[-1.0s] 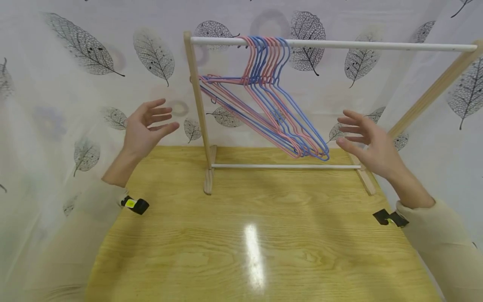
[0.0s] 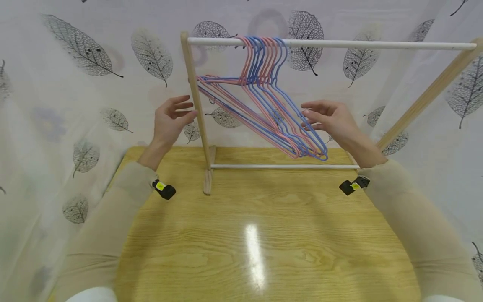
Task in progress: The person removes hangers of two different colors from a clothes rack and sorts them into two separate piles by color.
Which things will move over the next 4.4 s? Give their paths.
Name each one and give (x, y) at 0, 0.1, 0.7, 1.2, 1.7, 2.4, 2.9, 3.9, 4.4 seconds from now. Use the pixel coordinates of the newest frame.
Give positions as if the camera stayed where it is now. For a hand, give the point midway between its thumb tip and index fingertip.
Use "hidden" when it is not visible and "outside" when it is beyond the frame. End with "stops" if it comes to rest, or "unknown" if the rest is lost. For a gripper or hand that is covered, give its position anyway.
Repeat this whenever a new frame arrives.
light blue wire hanger: (276, 112) (276, 112) (281, 110) (288, 101) (307, 98) (340, 113) (339, 141) (307, 191) (286, 204)
right hand: (303, 109) (300, 110) (300, 109) (314, 100) (335, 98) (368, 118) (363, 146) (327, 194) (309, 208)

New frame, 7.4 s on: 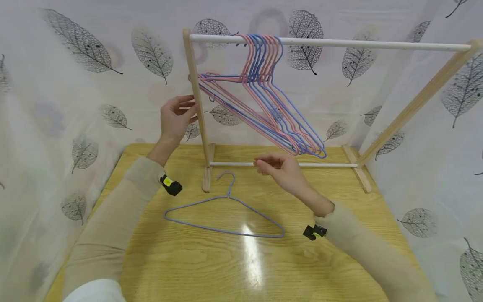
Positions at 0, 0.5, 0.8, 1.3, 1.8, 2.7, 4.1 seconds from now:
pink plastic hanger: (244, 104) (244, 104) (244, 104) (243, 104) (236, 103) (235, 107) (287, 120)
right hand: (256, 162) (255, 108) (252, 87) (246, 81) (238, 81) (232, 77) (289, 89)

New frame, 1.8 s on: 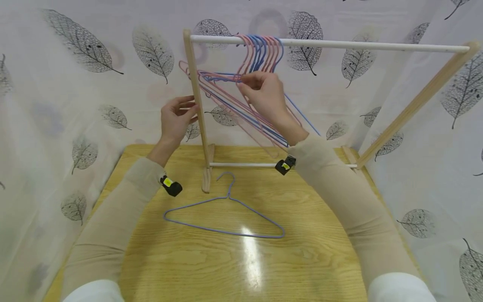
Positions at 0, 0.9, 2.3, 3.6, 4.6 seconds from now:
pink plastic hanger: (236, 103) (236, 107) (286, 120) (303, 215) (311, 215)
right hand: (238, 81) (232, 78) (289, 90) (303, 190) (316, 192)

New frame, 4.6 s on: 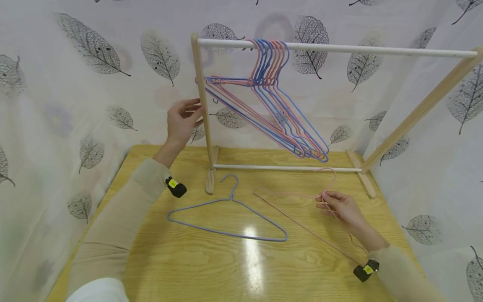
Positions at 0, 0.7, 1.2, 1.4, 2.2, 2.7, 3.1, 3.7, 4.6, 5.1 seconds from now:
pink plastic hanger: (253, 109) (253, 109) (253, 109) (253, 109) (253, 109) (253, 109) (253, 109) (253, 109) (249, 108) (241, 105)
right hand: (320, 196) (319, 198) (330, 196) (332, 191) (349, 142) (315, 119) (280, 104) (261, 86) (253, 86) (245, 84)

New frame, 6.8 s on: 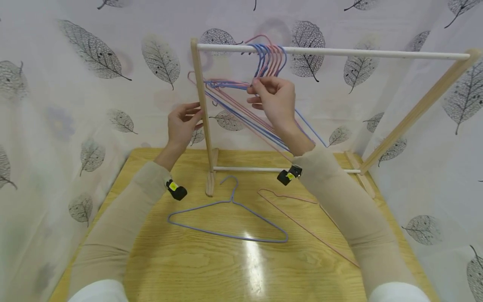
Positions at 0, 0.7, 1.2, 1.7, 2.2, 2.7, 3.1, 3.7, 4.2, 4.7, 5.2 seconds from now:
pink plastic hanger: (249, 110) (274, 135) (286, 167) (292, 208) (303, 231) (312, 228) (317, 223) stops
right hand: (252, 80) (280, 108) (295, 145) (297, 185) (304, 210) (319, 209) (328, 204) (327, 201) (325, 202) (341, 190) (342, 166)

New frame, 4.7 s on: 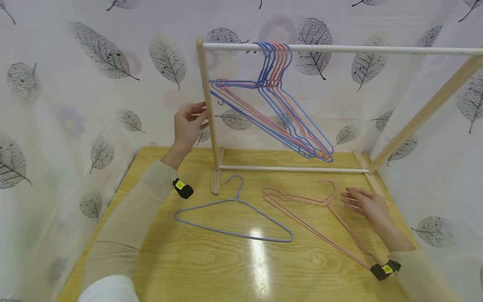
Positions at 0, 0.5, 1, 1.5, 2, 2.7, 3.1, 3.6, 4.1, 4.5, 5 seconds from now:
blue plastic hanger: (259, 112) (259, 112) (259, 112) (259, 112) (259, 112) (259, 112) (254, 108) (248, 109) (248, 112) (248, 111) (251, 108)
right hand: (348, 190) (349, 166) (336, 136) (294, 117) (269, 100) (267, 90) (263, 90) (255, 90) (250, 85) (247, 84) (254, 78)

